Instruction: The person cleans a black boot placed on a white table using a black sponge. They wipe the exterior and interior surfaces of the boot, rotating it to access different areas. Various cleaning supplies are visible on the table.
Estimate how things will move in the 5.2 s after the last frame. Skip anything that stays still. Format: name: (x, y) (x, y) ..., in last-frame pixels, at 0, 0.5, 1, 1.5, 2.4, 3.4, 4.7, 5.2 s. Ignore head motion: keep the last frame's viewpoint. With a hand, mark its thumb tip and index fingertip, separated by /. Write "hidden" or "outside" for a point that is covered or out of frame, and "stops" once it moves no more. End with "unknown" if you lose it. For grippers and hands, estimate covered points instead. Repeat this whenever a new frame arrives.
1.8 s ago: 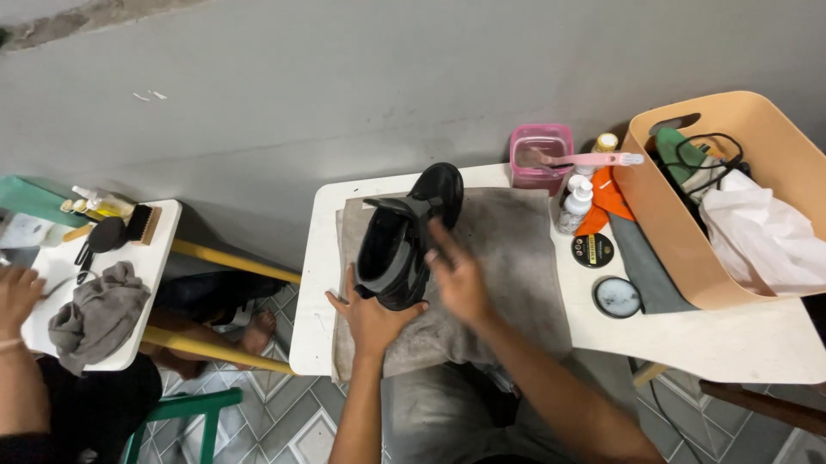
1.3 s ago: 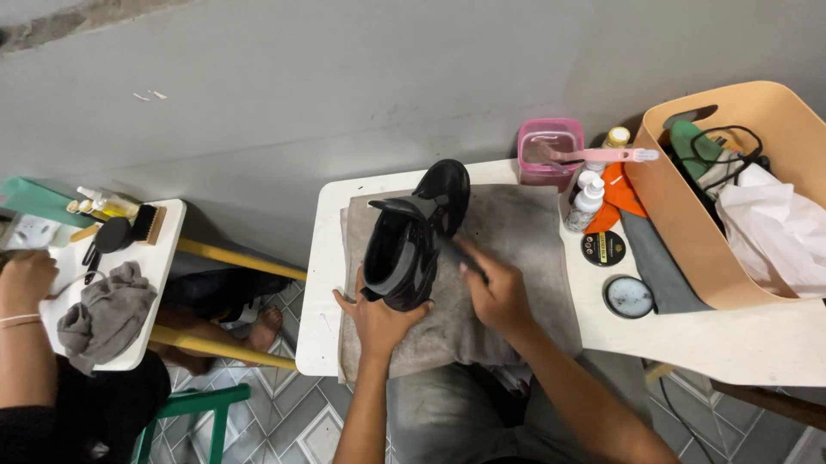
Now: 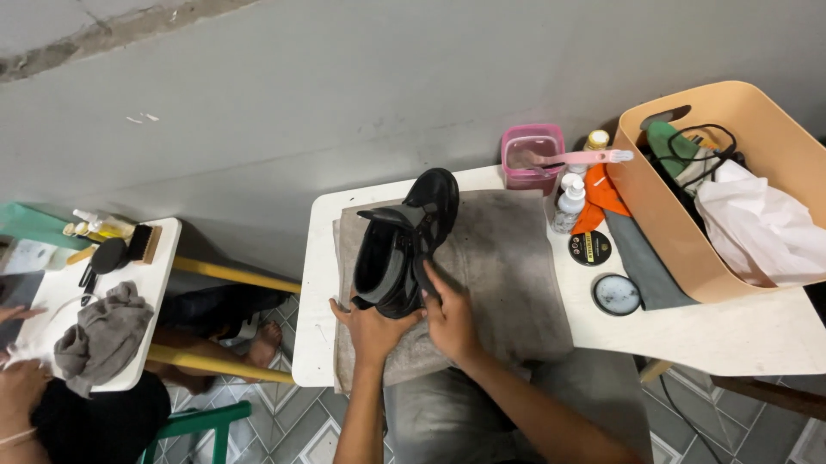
black and gray boot: (404, 245) (399, 245) (382, 248) stops
round black sponge: (425, 277) (479, 255) (402, 288) (445, 220) (427, 257) (403, 300) (439, 250) (441, 275)
left hand: (420, 308)/(386, 279) (411, 310)/(387, 289) (390, 311)/(373, 290) (390, 312)/(369, 287) (392, 315)/(369, 291) (393, 319)/(373, 305) (394, 315)/(373, 296) (395, 315)/(374, 296)
right hand: (429, 295)/(423, 261) (491, 258)/(488, 237) (398, 301)/(372, 292) (460, 243)/(441, 215) (427, 265)/(415, 256) (407, 305)/(380, 301) (446, 266)/(426, 250) (454, 289)/(429, 275)

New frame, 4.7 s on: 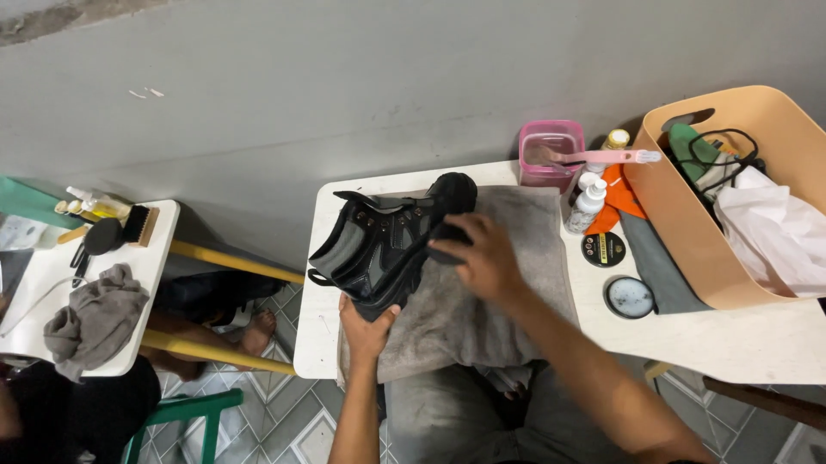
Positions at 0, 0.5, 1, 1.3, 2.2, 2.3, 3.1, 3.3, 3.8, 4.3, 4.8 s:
black and gray boot: (390, 241) (390, 241) (393, 245) (394, 246) (398, 245) (396, 246) (404, 249) (407, 251) (398, 244) (389, 237) (385, 234)
round black sponge: (448, 244) (449, 270) (443, 244) (417, 221) (442, 262) (450, 194) (451, 184) (454, 194) (434, 304) (420, 276) (422, 277)
right hand: (454, 261)/(434, 243) (461, 285)/(436, 269) (452, 267)/(431, 238) (427, 237)/(407, 206) (457, 264)/(424, 254) (469, 213)/(447, 187) (451, 193)/(435, 180) (471, 213)/(453, 195) (448, 308)/(416, 295) (428, 298)/(408, 271) (426, 303)/(396, 279)

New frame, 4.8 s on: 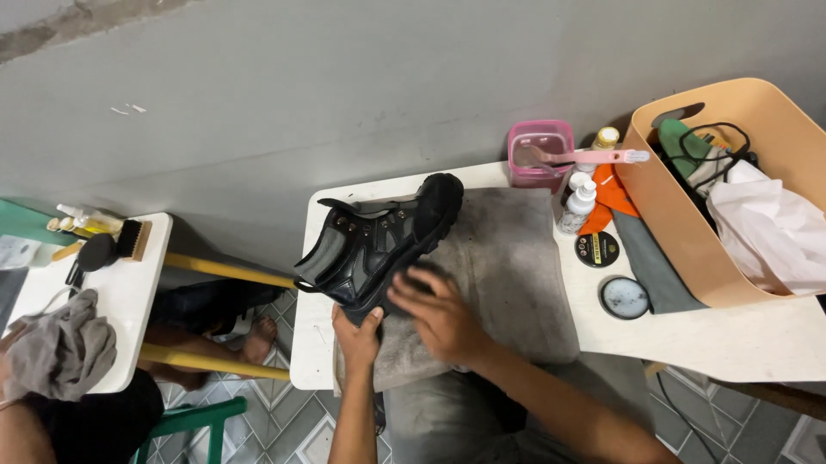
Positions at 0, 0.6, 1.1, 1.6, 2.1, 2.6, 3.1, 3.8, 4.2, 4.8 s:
black and gray boot: (378, 244) (381, 246) (381, 246) (402, 253) stops
round black sponge: (416, 289) (444, 274) (476, 266) (534, 271) stops
left hand: (381, 309)/(368, 292) (379, 307)/(369, 288) (379, 306)/(368, 286) (397, 318)/(368, 292) (401, 316)/(366, 287) stops
right hand: (420, 315)/(389, 292) (448, 287)/(429, 263) (486, 283)/(471, 257) (543, 274)/(540, 252) (545, 273)/(545, 258) (545, 271)/(545, 255) stops

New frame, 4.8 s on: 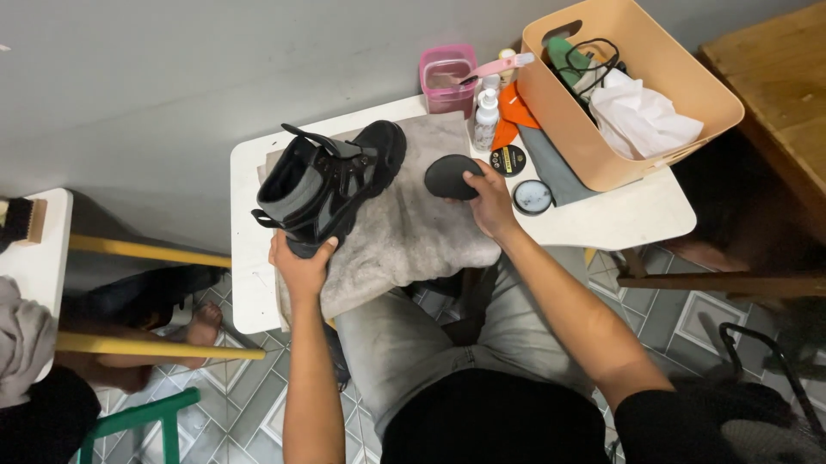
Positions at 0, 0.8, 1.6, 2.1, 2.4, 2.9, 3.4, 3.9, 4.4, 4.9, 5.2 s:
black and gray boot: (329, 184) (326, 184) (325, 179) (325, 180) (325, 181) (313, 185) (308, 197) (316, 174) (320, 177) (315, 153) (315, 153)
round black sponge: (454, 177) (454, 179) (456, 173) (456, 172) (457, 172) (456, 172) (450, 166) (446, 161) (404, 156) (377, 170) (382, 195)
left hand: (338, 242)/(297, 217) (332, 242)/(295, 220) (322, 240)/(287, 218) (323, 241)/(289, 219) (323, 241)/(288, 219) (304, 239)/(268, 220) (234, 226)/(245, 205) (210, 167)/(251, 156) (228, 148)/(237, 141) (368, 259)/(348, 230) (360, 307)/(322, 267)
right hand: (463, 175)/(455, 160) (461, 176)/(453, 164) (463, 168)/(452, 156) (463, 168)/(452, 156) (465, 168)/(453, 157) (466, 166)/(455, 158) (458, 161)/(452, 148) (450, 156)/(445, 145) (407, 169)/(395, 144) (393, 182)/(362, 170) (391, 206)/(372, 209)

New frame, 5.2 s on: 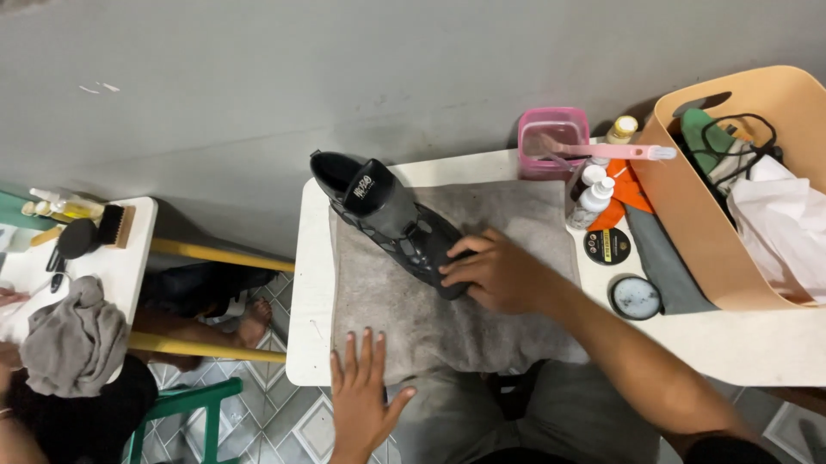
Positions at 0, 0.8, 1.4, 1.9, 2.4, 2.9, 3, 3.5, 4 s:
round black sponge: (458, 273) (478, 264) (460, 285) (478, 270) (491, 247) (480, 267) (490, 263) (496, 255) (477, 253)
left hand: (416, 387)/(382, 334) (435, 313)/(406, 280) stops
right hand: (466, 287)/(445, 287) (485, 278)/(478, 248) (475, 297)/(463, 275) (485, 274)/(469, 261) (505, 245)/(498, 236) (481, 275)/(466, 260) (502, 258)/(495, 239) (509, 253)/(500, 237) (487, 254)/(476, 247)

